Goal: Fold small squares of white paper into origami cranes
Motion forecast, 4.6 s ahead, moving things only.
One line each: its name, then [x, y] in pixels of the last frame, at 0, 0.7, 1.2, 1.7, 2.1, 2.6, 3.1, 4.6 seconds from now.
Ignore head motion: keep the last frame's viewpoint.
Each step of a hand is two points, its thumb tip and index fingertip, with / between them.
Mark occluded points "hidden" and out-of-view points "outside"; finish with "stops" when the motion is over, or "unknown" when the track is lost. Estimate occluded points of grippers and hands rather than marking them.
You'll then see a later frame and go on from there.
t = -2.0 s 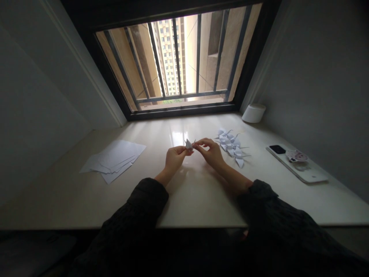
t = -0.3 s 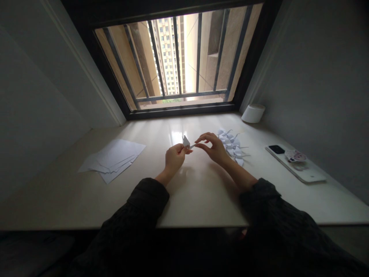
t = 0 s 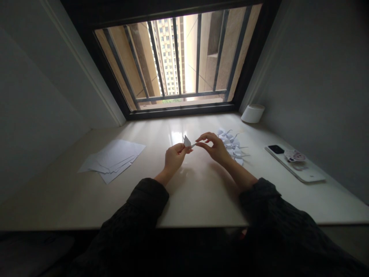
right hand: [196, 144]/[196, 142] [197, 143]/[196, 142] [198, 144]/[196, 143] [195, 144]/[195, 144] [196, 144]/[196, 145] [197, 144]/[197, 146] [197, 142]/[197, 143] [193, 147]/[193, 149]

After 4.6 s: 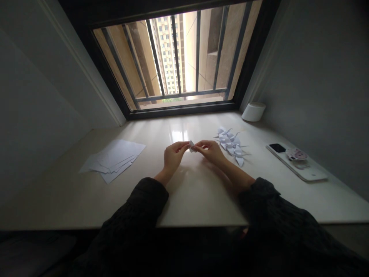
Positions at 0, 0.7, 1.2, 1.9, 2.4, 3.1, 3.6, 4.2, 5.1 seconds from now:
left hand: [190, 146]/[190, 143] [186, 143]/[187, 142] [189, 146]/[189, 144] [187, 146]/[187, 144] [187, 145]/[187, 145] [184, 142]/[183, 141] [190, 145]/[191, 148] [192, 149]/[193, 152] [189, 147]/[190, 151]

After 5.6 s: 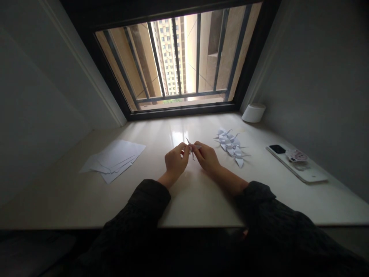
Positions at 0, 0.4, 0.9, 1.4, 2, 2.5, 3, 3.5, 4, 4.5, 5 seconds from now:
left hand: [190, 146]/[189, 152] [188, 144]/[189, 153] [186, 144]/[188, 153] [185, 144]/[186, 153] [186, 145]/[187, 154] [184, 143]/[187, 151] [183, 141]/[189, 146] [190, 146]/[192, 143] [194, 148]/[195, 146] stops
right hand: [193, 147]/[194, 153] [193, 146]/[195, 153] [197, 144]/[198, 152] [197, 144]/[198, 152] [198, 142]/[197, 151] [201, 140]/[199, 134] [200, 143]/[195, 138] [198, 145]/[194, 138] [201, 145]/[194, 142] [203, 145]/[203, 151] [203, 147]/[202, 152]

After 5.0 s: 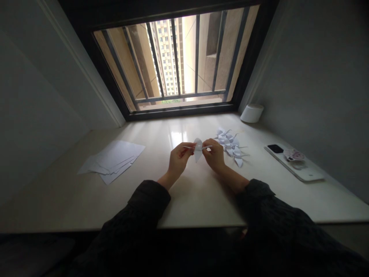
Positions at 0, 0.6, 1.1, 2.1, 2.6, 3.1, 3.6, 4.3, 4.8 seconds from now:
white paper crane: [198, 149] [191, 146] [192, 146] [190, 148] stops
left hand: [194, 149]/[194, 146] [186, 146]/[188, 142] [191, 150]/[189, 142] stops
right hand: [202, 146]/[201, 152] [192, 147]/[190, 155] [192, 147]/[193, 155] [188, 153]/[191, 155] [188, 155]/[191, 155] [187, 155]/[192, 157] [189, 155]/[189, 155] [190, 154]/[189, 155] [197, 146]/[198, 143]

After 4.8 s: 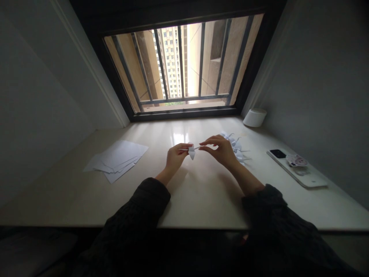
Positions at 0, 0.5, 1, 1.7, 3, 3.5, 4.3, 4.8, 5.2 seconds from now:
white paper crane: [192, 152] [208, 145] [236, 150] [232, 156] [233, 159] stops
white paper square: [118, 158] [118, 158] [118, 158] [118, 158] [118, 158] [119, 158] [127, 159] [179, 140] [184, 142]
left hand: [193, 151]/[192, 145] [194, 153]/[189, 140] [197, 156]/[195, 148] [198, 158]/[197, 150] [136, 159]/[125, 154] [135, 161]/[128, 158] [134, 153]/[128, 155] [173, 137]/[172, 138] [179, 145]/[179, 140]
right hand: [200, 147]/[200, 145] [216, 140]/[217, 140] [244, 144]/[245, 143] [238, 150]/[238, 150] [180, 167]/[177, 166] [180, 168]/[176, 167] [179, 168]/[176, 165] [189, 152]/[192, 136] [188, 150]/[189, 143]

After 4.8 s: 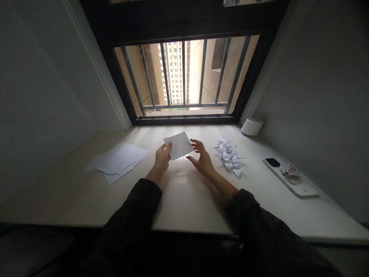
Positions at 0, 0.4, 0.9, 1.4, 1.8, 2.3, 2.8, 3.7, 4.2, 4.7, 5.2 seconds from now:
white paper square: [179, 145] [183, 147] [182, 150] [185, 146] [183, 148] [185, 148] [185, 149] [186, 152] [187, 153] [187, 155] [187, 158]
left hand: [173, 142]/[172, 143] [179, 150]/[178, 145] [173, 154]/[174, 151] [173, 153]/[179, 153] [175, 144]/[175, 141] [183, 147]/[182, 145] [183, 148]/[180, 143] [184, 150]/[182, 144] [185, 151]/[183, 145] [186, 152]/[184, 147] [186, 152]/[184, 151]
right hand: [187, 157]/[191, 142] [187, 155]/[188, 149] [188, 157]/[188, 156] [192, 150]/[193, 150] [192, 149]/[193, 151] [193, 149]/[194, 148] [193, 149]/[193, 145] [191, 150]/[191, 146] [191, 151]/[192, 147] [191, 151]/[191, 148] [191, 151]/[197, 142]

